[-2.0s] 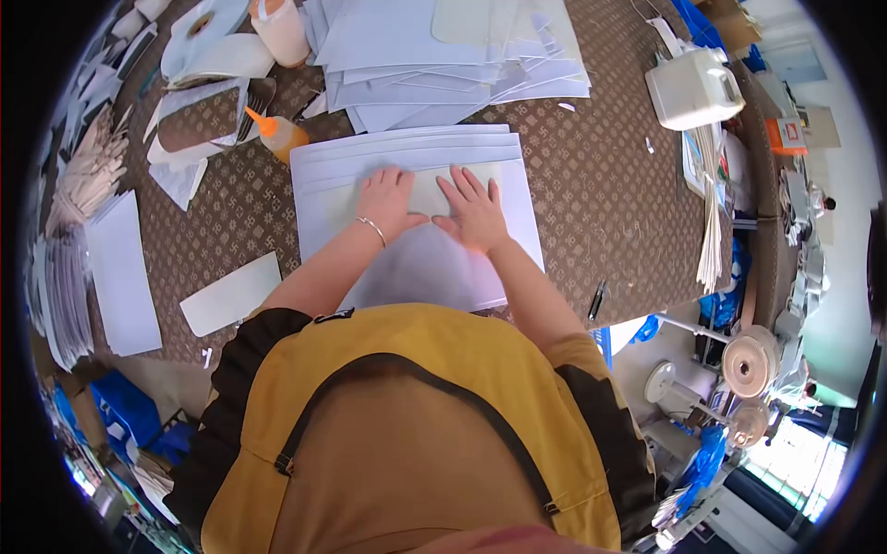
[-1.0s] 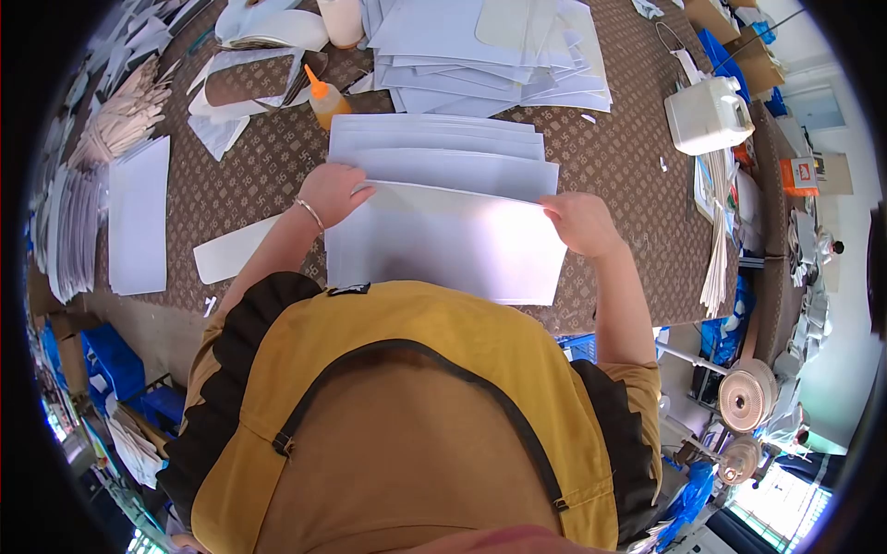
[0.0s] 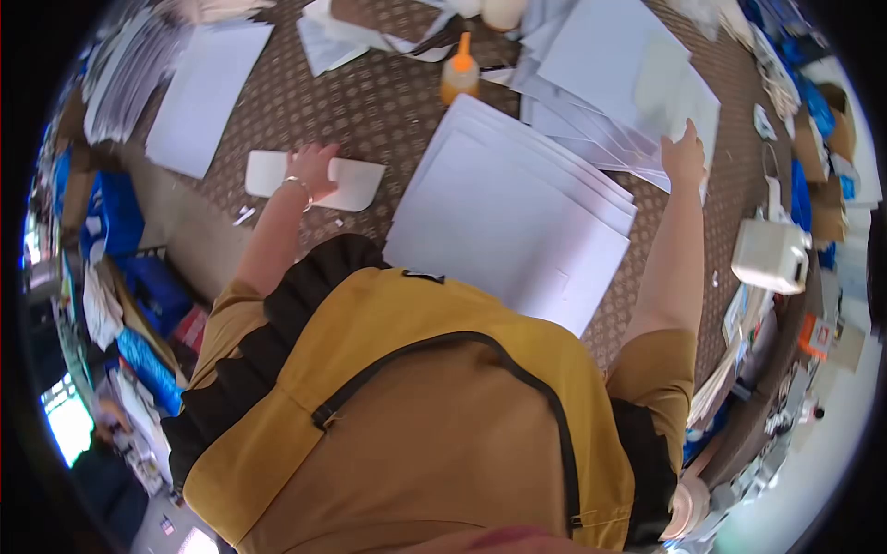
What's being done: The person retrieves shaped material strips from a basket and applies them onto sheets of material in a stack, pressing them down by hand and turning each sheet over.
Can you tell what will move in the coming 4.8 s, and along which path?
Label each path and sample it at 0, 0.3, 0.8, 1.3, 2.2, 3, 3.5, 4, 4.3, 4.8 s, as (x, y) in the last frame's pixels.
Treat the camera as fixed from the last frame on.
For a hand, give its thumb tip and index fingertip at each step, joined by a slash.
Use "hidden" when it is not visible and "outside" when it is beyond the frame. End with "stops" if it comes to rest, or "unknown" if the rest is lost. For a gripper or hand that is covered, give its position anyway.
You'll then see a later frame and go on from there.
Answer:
white rectangular sheet: (617, 66) (642, 106) stops
cream shaped strip: (661, 86) (680, 109) stops
cream shaped strip: (316, 180) (310, 184) (510, 245) (548, 224) (550, 202) (544, 206) (543, 208) (536, 205) (537, 206) (542, 217)
left hand: (333, 186)/(334, 154) (329, 181)/(327, 159) (484, 240)/(490, 225) (464, 187)/(466, 188) (472, 160)/(466, 162) (470, 159)/(464, 161) (471, 157)/(464, 161) (469, 162)/(457, 164) (471, 161)/(459, 162) (508, 182)/(504, 163)
right hand: (669, 138)/(687, 127) (502, 237)/(503, 209) (542, 246)/(540, 233) (595, 266)/(601, 259) (595, 247)/(590, 253) stops

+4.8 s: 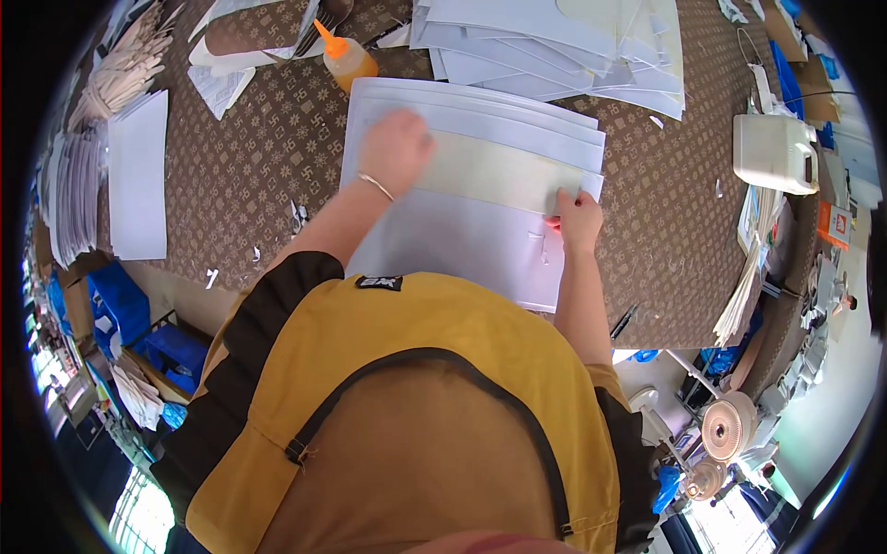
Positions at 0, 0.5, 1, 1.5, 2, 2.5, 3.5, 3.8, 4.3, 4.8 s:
cream shaped strip: (496, 173) (487, 165) (507, 173) (527, 190) outside stops
white rectangular sheet: (468, 219) (468, 219) (475, 225) (491, 235) outside stops
left hand: (437, 154)/(427, 134) (477, 197)/(487, 153) (489, 179)/(498, 149) (316, 146)/(313, 135) (389, 215)/(379, 183) unknown
right hand: (563, 190)/(560, 200) (510, 186)/(538, 152) (516, 195)/(535, 160) (628, 232)/(621, 221) (643, 42)/(665, 34) (500, 262)/(518, 232) (431, 361)/(453, 342) (465, 376)/(476, 369) (517, 352)/(519, 347) (511, 330)/(509, 327)

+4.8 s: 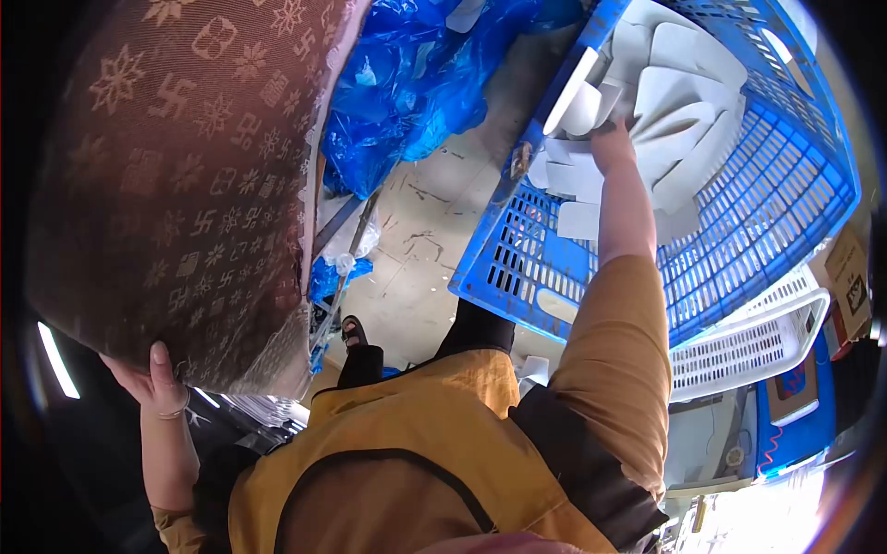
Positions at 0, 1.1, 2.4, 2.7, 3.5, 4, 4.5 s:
cream shaped strip: hidden outside (198, 388) (177, 423) (138, 334) (119, 301) (120, 283)
cream shaped strip: hidden outside (211, 340) stops
cream shaped strip: hidden outside (196, 351) stops
left hand: (147, 346)/(103, 309) (167, 491)/(127, 444) (203, 395)/(202, 389) (188, 430)/(185, 424) (178, 352)/(181, 347) (152, 326)/(160, 324) (152, 312)/(161, 308)

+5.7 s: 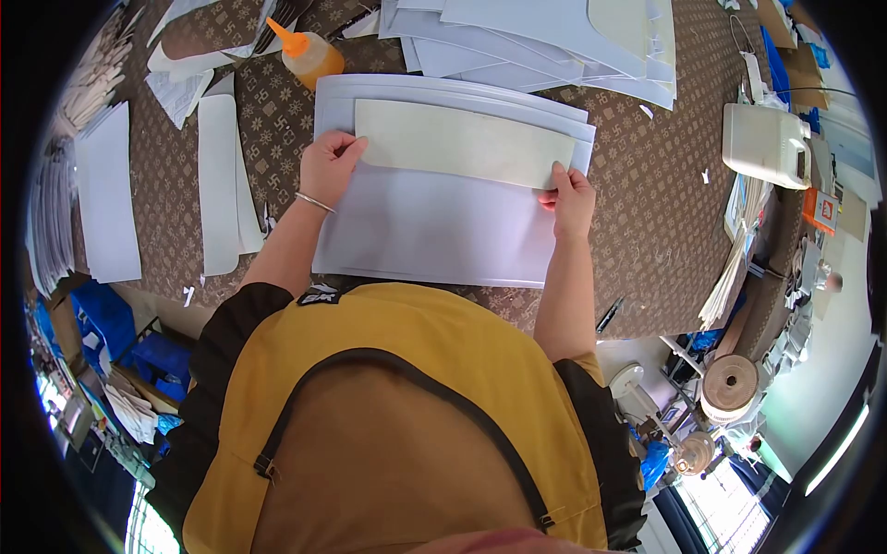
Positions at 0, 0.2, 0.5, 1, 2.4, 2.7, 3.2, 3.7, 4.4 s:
left hand: (364, 141)/(357, 150) (364, 140)/(356, 149) (364, 138)/(354, 148) (362, 138)/(353, 147) (362, 129)/(359, 131) (360, 131)/(356, 132) (353, 142)/(350, 141) stops
right hand: (558, 165)/(550, 173) (557, 163)/(550, 172) (556, 164)/(548, 173) (554, 163)/(547, 174) (553, 168)/(550, 172) (557, 178)/(554, 159) (560, 190)/(554, 174) (558, 166)/(557, 178) (552, 163)/(551, 180)

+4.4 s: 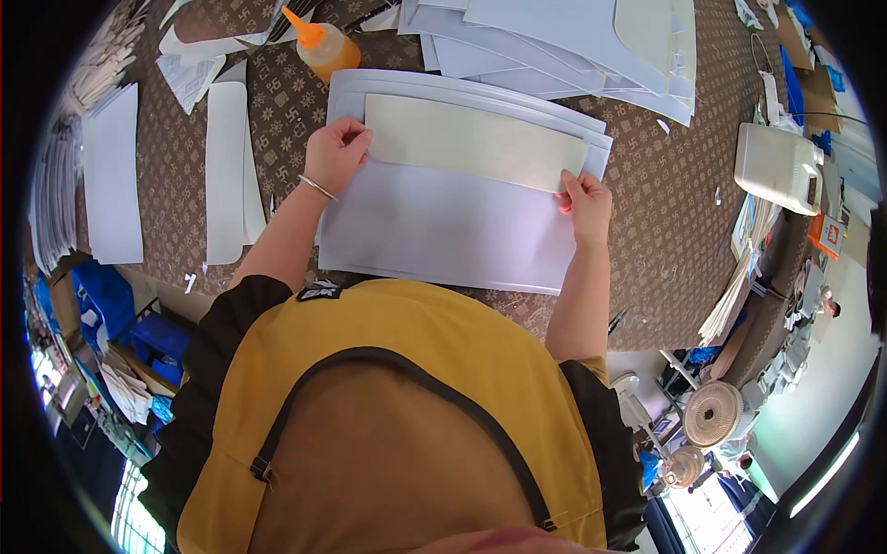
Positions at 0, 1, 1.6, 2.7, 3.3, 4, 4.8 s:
cream shaped strip: (475, 141) (469, 140) (474, 143) (510, 209) outside outside outside
white rectangular sheet: (457, 190) (457, 190) (457, 190) (468, 238) outside outside outside
cream shaped strip: (226, 172) (226, 172) (226, 172) (226, 172) (232, 167) (241, 171) (453, 198)
left hand: (370, 133)/(368, 139) (371, 132)/(365, 138) (396, 124)/(384, 109) (448, 176)/(438, 162) (229, 195)/(203, 194) (212, 209)/(215, 204) (427, 304)/(463, 245)
right hand: (566, 173)/(565, 190) (567, 168)/(563, 182) (564, 169)/(565, 182) (568, 182)/(579, 162) (708, 88)/(709, 66) (319, 214)/(318, 182) (456, 315)/(472, 289)

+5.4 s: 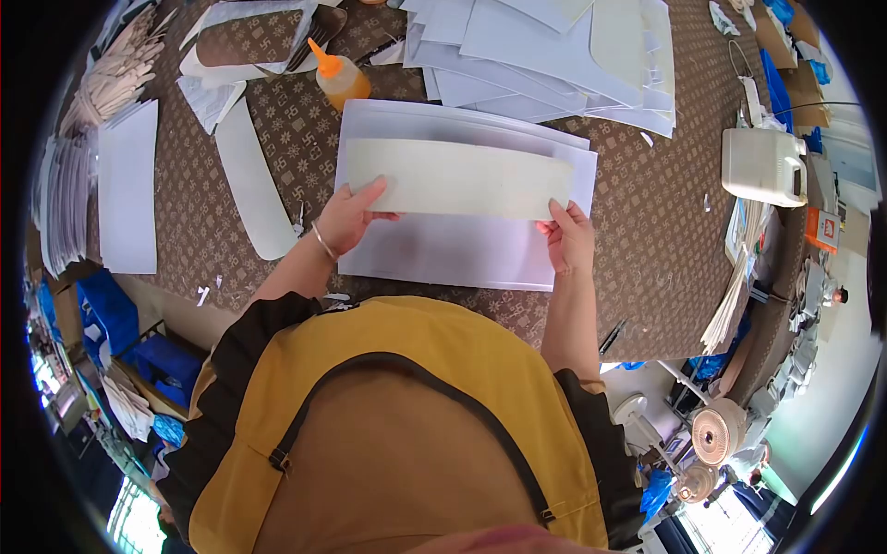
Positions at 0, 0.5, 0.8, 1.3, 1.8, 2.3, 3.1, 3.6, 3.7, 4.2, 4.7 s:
cream shaped strip: (460, 177) (478, 153) (475, 152) (474, 152) (473, 151) (473, 149) (473, 150) (492, 155) (492, 155) (498, 201) (503, 187)
white rectangular sheet: (464, 222) (464, 222) (464, 222) (464, 222) (464, 222) (464, 222) (464, 222) (464, 222) (464, 222) (463, 244) (475, 233)
left hand: (382, 181)/(399, 175) (398, 148)/(395, 153) (396, 148)/(392, 152) (395, 145)/(391, 151) (398, 145)/(392, 152) (399, 146)/(386, 159) (389, 139)/(367, 153) (451, 181)/(467, 144) (451, 175)/(464, 137) (457, 192)/(458, 179) (388, 188)/(383, 167)
right hand: (560, 199)/(553, 196) (559, 177)/(555, 183) (557, 175)/(553, 184) (558, 175)/(553, 185) (559, 174)/(554, 183) (559, 174)/(555, 182) (560, 173)/(555, 186) (558, 161)/(575, 164) (534, 156)/(557, 135) (544, 192)/(555, 169) (617, 209)/(612, 200)

